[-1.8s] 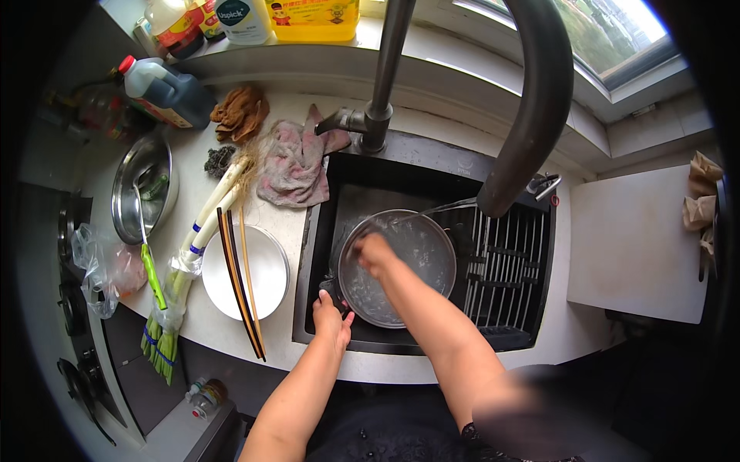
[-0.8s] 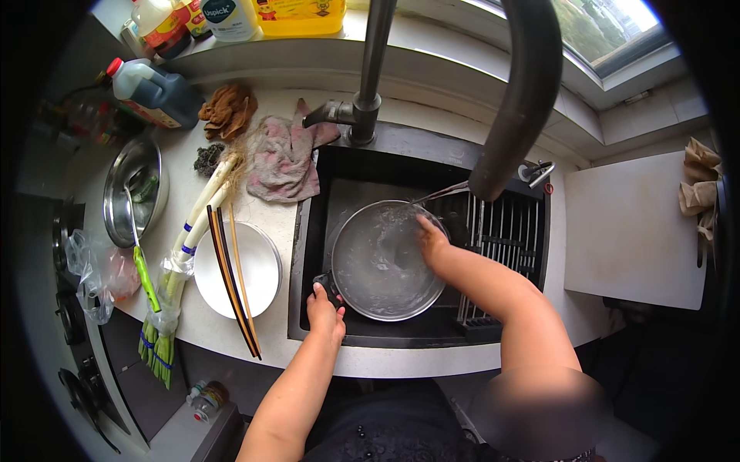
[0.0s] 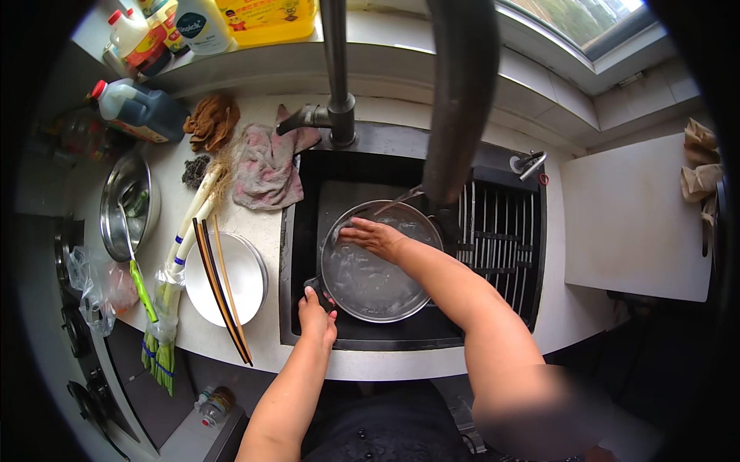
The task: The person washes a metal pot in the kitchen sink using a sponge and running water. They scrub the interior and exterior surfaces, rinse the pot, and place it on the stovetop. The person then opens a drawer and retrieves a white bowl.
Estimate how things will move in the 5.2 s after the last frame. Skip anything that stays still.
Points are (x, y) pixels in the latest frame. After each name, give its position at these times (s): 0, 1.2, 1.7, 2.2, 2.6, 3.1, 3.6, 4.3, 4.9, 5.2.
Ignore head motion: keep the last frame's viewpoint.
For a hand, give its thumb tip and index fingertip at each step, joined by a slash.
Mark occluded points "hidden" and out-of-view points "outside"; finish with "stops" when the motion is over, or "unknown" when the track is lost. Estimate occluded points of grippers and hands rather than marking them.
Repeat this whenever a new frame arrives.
steel pot with black handles: (382, 261) (382, 260) (381, 260) (383, 259) (381, 260) (379, 258) (381, 257) (381, 257) (409, 263) (431, 275)
gray scouring sponge cloth: (345, 231) (397, 249) (367, 269) (379, 291) (372, 211) (332, 269) (430, 218) (423, 202) (430, 186) (445, 188)
left hand: (306, 287)/(317, 289) (308, 287)/(319, 289) (306, 287)/(318, 290) (308, 285)/(320, 287) (307, 285)/(318, 288) (305, 284)/(316, 286) (306, 283)/(318, 284) (304, 280)/(316, 285) (326, 286)/(341, 290) (350, 295)/(362, 300)
right hand: (371, 245)/(351, 237) (395, 264)/(396, 255) (360, 280)/(357, 269) (383, 300)/(382, 296) (374, 204)/(375, 201) (335, 275)/(326, 259) (426, 244)/(424, 240) (422, 206)/(431, 196) (444, 185)/(453, 168) (462, 182)/(471, 164)

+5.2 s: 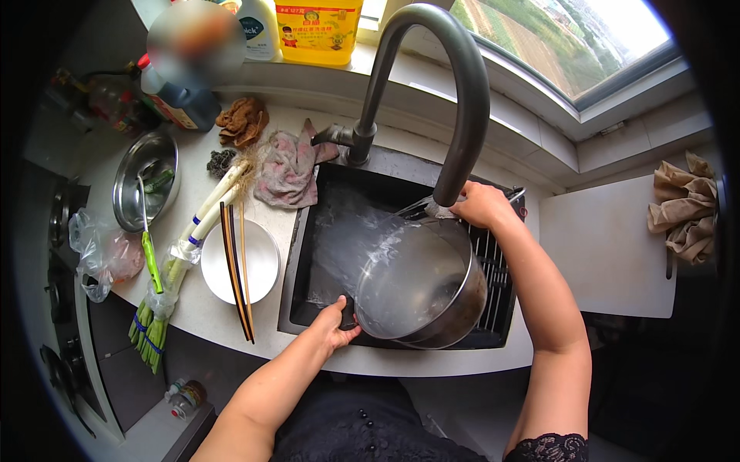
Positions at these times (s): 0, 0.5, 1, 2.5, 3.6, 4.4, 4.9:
steel pot with black handles: (419, 283) (459, 291) (457, 294) (386, 281) (385, 290) (386, 283) (387, 273)
gray scouring sponge cloth: (441, 208) (448, 204) (444, 203) (387, 323) (366, 253) (344, 299) (349, 248)
left hand: (344, 296)/(354, 302) (387, 313)/(397, 320) (385, 314)/(392, 329) (349, 348)/(338, 342) (340, 352)/(328, 344) (334, 343)/(329, 336) (339, 328)/(332, 322)
right hand: (453, 207)/(461, 193) (474, 192)/(478, 184) (466, 190)/(480, 191) (379, 249)/(381, 249) (364, 240)/(367, 238) (325, 305)/(318, 288) (338, 247)/(341, 239)

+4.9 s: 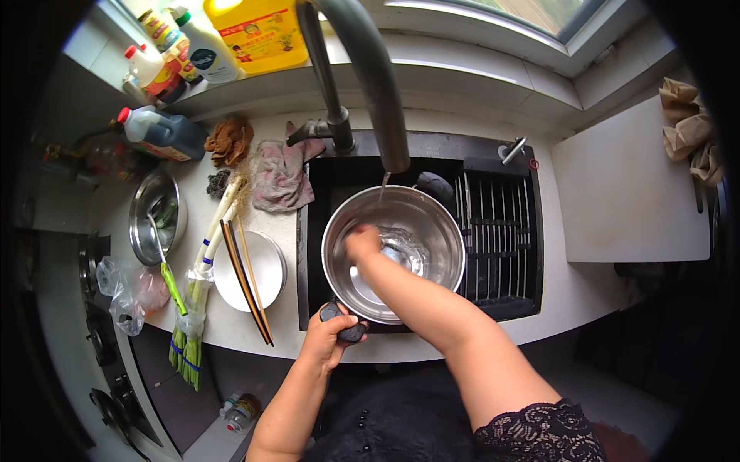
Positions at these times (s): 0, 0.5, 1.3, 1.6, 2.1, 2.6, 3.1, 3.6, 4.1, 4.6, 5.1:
steel pot with black handles: (393, 255) (375, 252) (379, 252) (375, 252) (374, 248) (383, 256) stops
gray scouring sponge cloth: (354, 237) (349, 231) (343, 241) (401, 235) (384, 200) (363, 295) (380, 285) (394, 250) (345, 251) (343, 262) (344, 251)
left hand: (353, 319)/(345, 315) (346, 306)/(339, 303) (350, 303)/(344, 299) (346, 299)/(340, 296) (350, 293)/(346, 290) (352, 301)/(347, 298) (343, 294)/(345, 297) stops
right hand: (350, 238)/(352, 230) (354, 264)/(340, 246) (332, 261)/(331, 244) (389, 274)/(382, 270) (395, 225)/(394, 217) (373, 308)/(369, 309) (389, 304)/(389, 303) (396, 283)/(394, 279) (339, 248)/(335, 246) (337, 263)/(328, 252) (339, 250)/(334, 243)

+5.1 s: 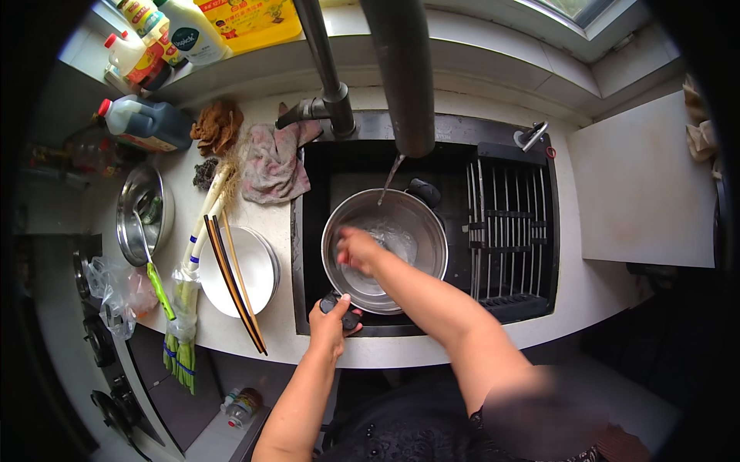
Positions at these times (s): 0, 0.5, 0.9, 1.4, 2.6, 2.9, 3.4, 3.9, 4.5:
gray scouring sponge cloth: (346, 245) (415, 273) (439, 245) (405, 239) (393, 266) (352, 219) (346, 266) (363, 218) (399, 201)
right hand: (341, 242)/(335, 235) (424, 285)/(424, 278) (439, 272)/(440, 270) (408, 267)/(406, 259) (405, 278)/(400, 268) (346, 227)/(350, 215) (343, 284)/(337, 270) (367, 202)/(358, 206) (417, 240)/(414, 230)

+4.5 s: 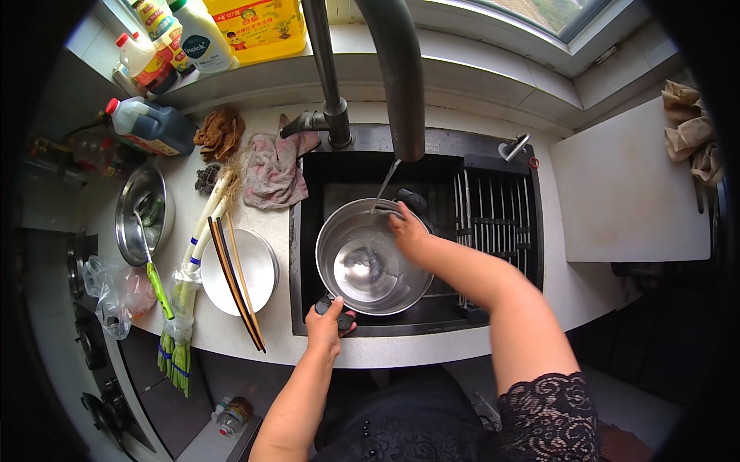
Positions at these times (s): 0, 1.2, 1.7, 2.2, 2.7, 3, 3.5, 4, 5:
steel pot with black handles: (375, 256) (404, 262) (430, 283) (393, 259) (406, 265) (407, 272) (403, 278) (390, 263) (387, 262)
gray scouring sponge cloth: (390, 211) (405, 255) (372, 227) (353, 186) (378, 195) (384, 217) (389, 214) (378, 205) (420, 186)
left hand: (341, 297)/(338, 300) (341, 282)/(350, 288) (366, 329)/(371, 299) (359, 298)/(359, 273) (368, 304)/(370, 274) (372, 305)/(373, 277) (364, 315)/(367, 284) (346, 316)/(345, 281) (347, 325)/(343, 286)
right hand: (406, 248)/(403, 239) (400, 277)/(431, 247) (375, 269)/(405, 217) (363, 198)/(368, 184) (380, 211)/(383, 186) (377, 241)/(383, 214) (383, 239)/(387, 211) (385, 217)/(379, 191) (423, 191)/(423, 192)

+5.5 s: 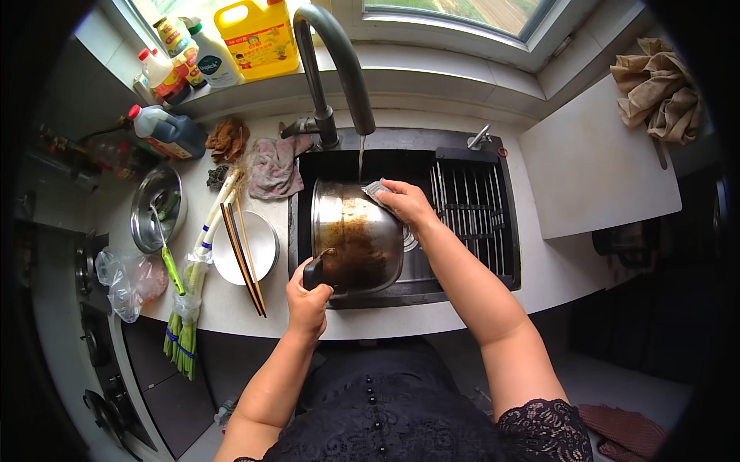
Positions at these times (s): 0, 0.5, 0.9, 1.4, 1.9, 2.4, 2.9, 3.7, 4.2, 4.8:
steel pot with black handles: (357, 236) (355, 231) (374, 224) (379, 232) (390, 240) (385, 237) (383, 238) (389, 235) (377, 238) (383, 235)
gray scouring sponge cloth: (376, 192) (366, 187) (363, 176) (374, 164) (377, 168) (377, 162) (376, 168) (380, 165) (354, 179) (387, 167)
left hand: (328, 287)/(326, 258) (329, 270)/(330, 249) (347, 253)/(351, 231) (327, 279)/(334, 244) (317, 279)/(332, 245) (326, 283)/(336, 248) (334, 286)/(341, 250) (339, 281)/(347, 246) (330, 278)/(339, 246) (327, 287)/(339, 252)
right hand: (379, 193)/(380, 185) (367, 196)/(367, 183) (366, 181)/(368, 169) (380, 166)/(373, 158) (375, 182)/(369, 180) (370, 172)/(374, 157) (370, 169)/(379, 160) (383, 163)/(380, 164) (356, 170)/(355, 172) (388, 163)/(384, 164)

